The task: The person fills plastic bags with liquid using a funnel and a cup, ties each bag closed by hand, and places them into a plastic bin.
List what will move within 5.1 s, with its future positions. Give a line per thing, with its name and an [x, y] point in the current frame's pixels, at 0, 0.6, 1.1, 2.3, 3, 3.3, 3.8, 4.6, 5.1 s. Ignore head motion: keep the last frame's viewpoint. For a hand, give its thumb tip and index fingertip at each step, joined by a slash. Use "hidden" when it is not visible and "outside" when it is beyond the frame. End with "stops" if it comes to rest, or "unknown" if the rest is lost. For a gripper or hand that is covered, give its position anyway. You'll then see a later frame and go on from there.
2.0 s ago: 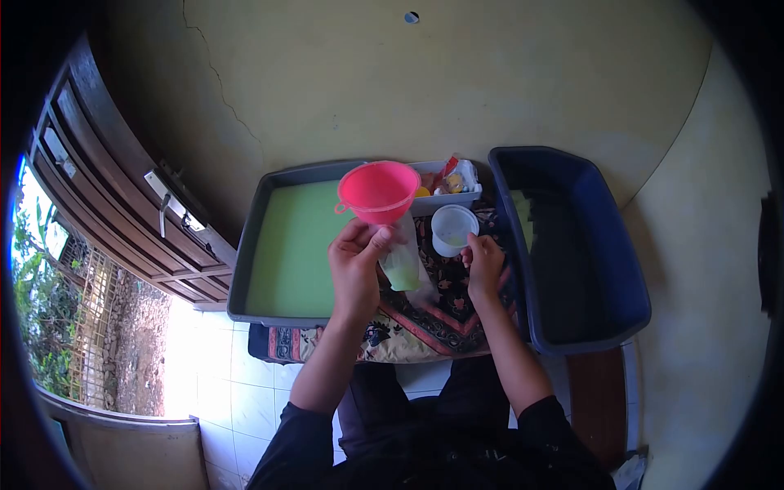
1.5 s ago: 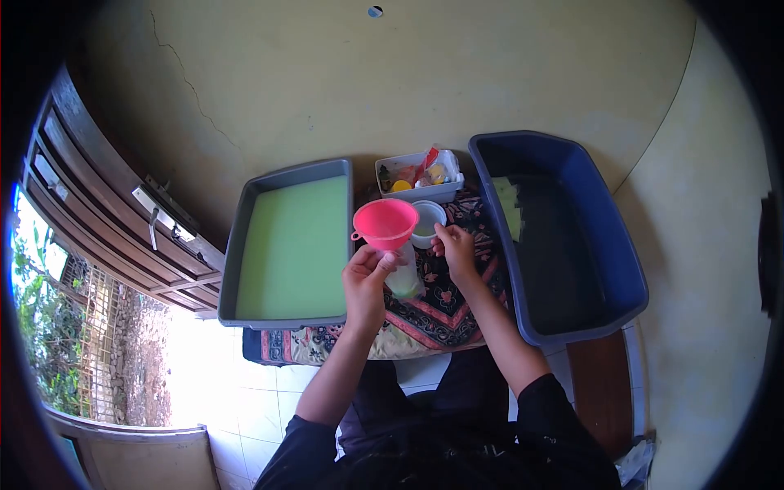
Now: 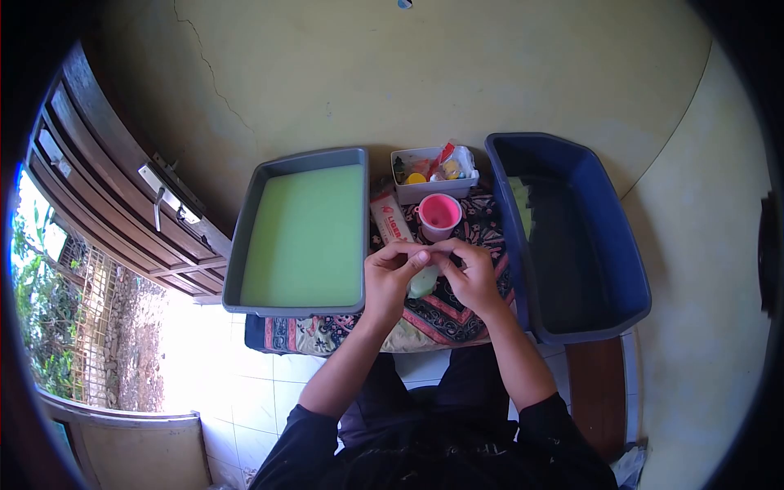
narrow clear plastic bag: [423, 278] [435, 285] [418, 293] [437, 273] [425, 286] [430, 292] [427, 298] [420, 284] [423, 288]
left hand: [423, 255]/[424, 247] [423, 267]/[452, 286] [427, 263]/[434, 282] [436, 280]/[434, 281] [434, 288]/[432, 277] [436, 288]/[435, 274] [436, 288]/[435, 281] [431, 276]/[427, 270] [431, 282]/[429, 273]
right hand: [434, 257]/[431, 248] [454, 249]/[447, 250] [446, 269]/[434, 249] [465, 250]/[456, 259] [437, 275]/[442, 279] [443, 277]/[444, 282] [441, 290]/[446, 286] [442, 282]/[439, 273] [441, 281]/[440, 272]

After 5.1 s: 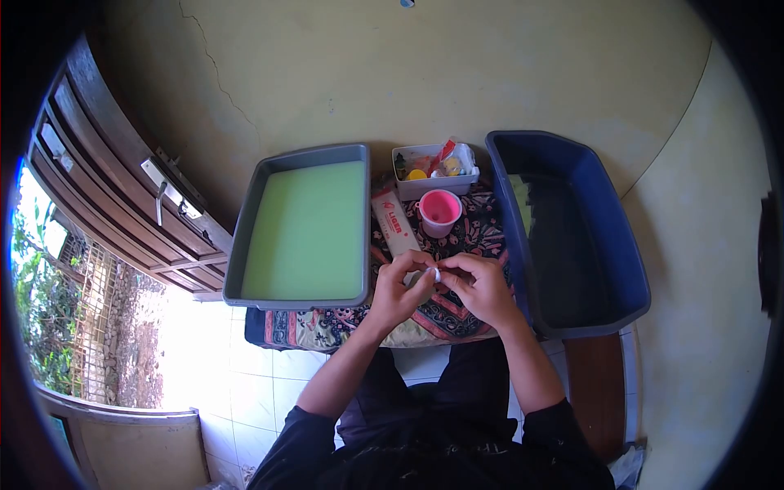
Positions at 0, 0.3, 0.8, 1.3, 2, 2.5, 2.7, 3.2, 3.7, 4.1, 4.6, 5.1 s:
narrow clear plastic bag: [424, 281] [425, 304] [428, 290] [430, 310] [428, 301] [433, 302] [430, 316] [434, 321] [420, 280] [430, 279] [437, 277] [438, 276]
left hand: [431, 274]/[430, 266] [438, 283]/[438, 276] [441, 291]/[439, 272] [438, 284]/[435, 282] [439, 283]/[440, 275] [445, 282]/[441, 277] [449, 287]/[446, 283] [439, 295]/[442, 306] [389, 245]/[405, 247] [420, 268]/[418, 257] [418, 263]/[416, 258] [419, 262]/[420, 259]
right hand: [442, 274]/[440, 265] [443, 285]/[448, 284] [450, 276]/[451, 285] [449, 271]/[453, 284] [442, 260]/[440, 285] [438, 261]/[449, 291] [446, 257]/[461, 291] [520, 217]/[517, 254] [429, 289]/[425, 278] [441, 279]/[437, 282] [438, 286]/[434, 274] [444, 281]/[439, 276]

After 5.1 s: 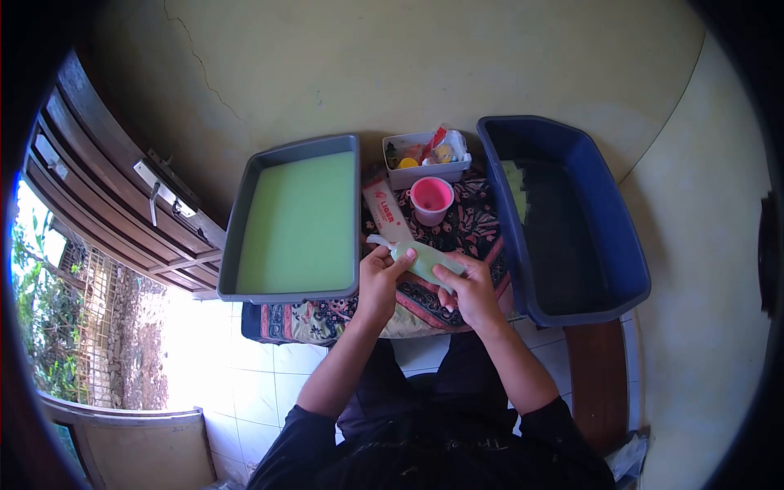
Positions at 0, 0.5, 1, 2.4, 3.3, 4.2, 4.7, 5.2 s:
narrow clear plastic bag: [428, 263] [438, 264] [481, 264] [530, 220] stops
left hand: [409, 250]/[410, 247] [409, 248]/[410, 248] [444, 260]/[450, 243] [516, 209]/[513, 206] [527, 202]/[527, 194] [413, 271]/[405, 243] [406, 284]/[406, 265] [406, 280]/[405, 263]
right hand: [435, 268]/[430, 263] [456, 265]/[456, 258] [505, 276]/[507, 245] [539, 229]/[530, 215] [553, 222]/[547, 210] [451, 293]/[448, 280] [421, 276]/[416, 266] [419, 270]/[417, 259]

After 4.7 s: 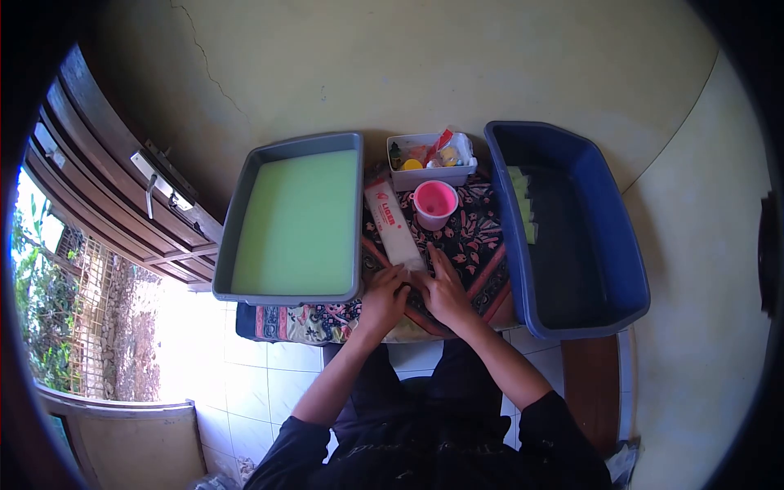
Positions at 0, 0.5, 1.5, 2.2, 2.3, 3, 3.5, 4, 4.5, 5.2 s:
pink funnel: [435, 198] [435, 198] [435, 198] [435, 198] [435, 198] [435, 198] [434, 197] [437, 191] [461, 210] [437, 232]
narrow clear plastic bag: hidden hidden [418, 272] [430, 297] [434, 295] [427, 284] [430, 282] [426, 279] [423, 276] [420, 288]
left hand: [406, 290]/[406, 270] [406, 286]/[406, 268] [410, 282]/[413, 261] [427, 298]/[437, 289] [427, 303]/[438, 295] [416, 266]/[419, 264] [413, 264]/[411, 261] [412, 262]/[408, 259] [411, 258]/[407, 255] [417, 262]/[415, 257]
right hand: [421, 282]/[417, 272] [419, 276]/[417, 264] [432, 275]/[433, 272] [461, 292]/[461, 272] [456, 284]/[458, 265] [441, 269]/[447, 245] [426, 212]/[429, 201] [431, 204]/[433, 200] [483, 228]/[479, 223] [450, 252]/[452, 245]

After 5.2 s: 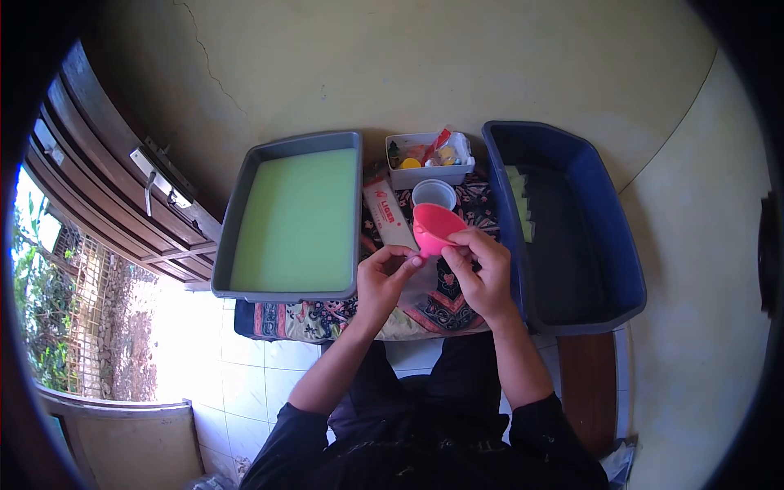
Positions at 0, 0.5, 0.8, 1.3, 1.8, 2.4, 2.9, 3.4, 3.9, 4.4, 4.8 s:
pink funnel: [436, 229] [427, 230] [426, 231] [375, 213] [338, 229] [170, 209] [169, 220] [188, 215] [198, 209] [257, 182] [287, 181]
translucent plastic cup: [434, 196] [434, 196] [434, 196] [433, 203] [424, 203] [307, 217] [297, 234] [294, 216] [290, 202] [272, 124] [253, 115]
narrow clear plastic bag: [419, 284] [419, 283] [422, 288] [398, 264] [373, 284] [243, 250] [234, 258] [251, 263] [253, 265] [290, 248] [303, 239]
left hand: [417, 259]/[415, 254] [426, 263]/[418, 246] [424, 263]/[421, 248] [384, 247]/[383, 234] [350, 263]/[349, 247] [195, 230]/[197, 219] [192, 240]/[195, 228] [211, 239]/[215, 229] [220, 237]/[223, 224] [269, 212]/[273, 203] [296, 212]/[299, 206]
right hand: [449, 248]/[452, 241] [434, 257]/[434, 241] [431, 263]/[430, 242] [451, 207]/[452, 216] [441, 210]/[442, 220] [333, 223]/[341, 222] [322, 225]/[328, 225] [320, 200]/[330, 200] [316, 188]/[327, 193] [309, 112]/[315, 124] [297, 108]/[306, 120]

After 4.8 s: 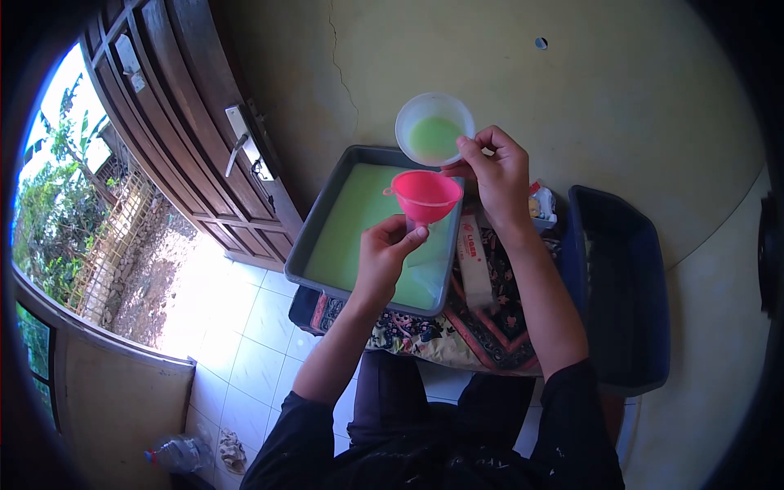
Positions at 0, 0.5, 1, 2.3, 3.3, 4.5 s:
pink funnel: [426, 197] [429, 204] [430, 198] [428, 195] [451, 180] [499, 257]
translucent plastic cup: [435, 130] [436, 142] [447, 132] [440, 132] [536, 185] [541, 252]
narrow clear plastic bag: [423, 255] [425, 264] [428, 266] [421, 263] [442, 257] [496, 302]
left hand: [426, 228]/[425, 223] [431, 235]/[428, 228] [431, 231]/[428, 223] [427, 228]/[423, 219] [454, 220]/[450, 208] [500, 286]/[498, 270]
right hand: [463, 137]/[465, 150] [465, 152]/[471, 165] [476, 143]/[479, 158] [469, 142]/[476, 156] [555, 199]/[554, 211] [536, 265]/[546, 258]

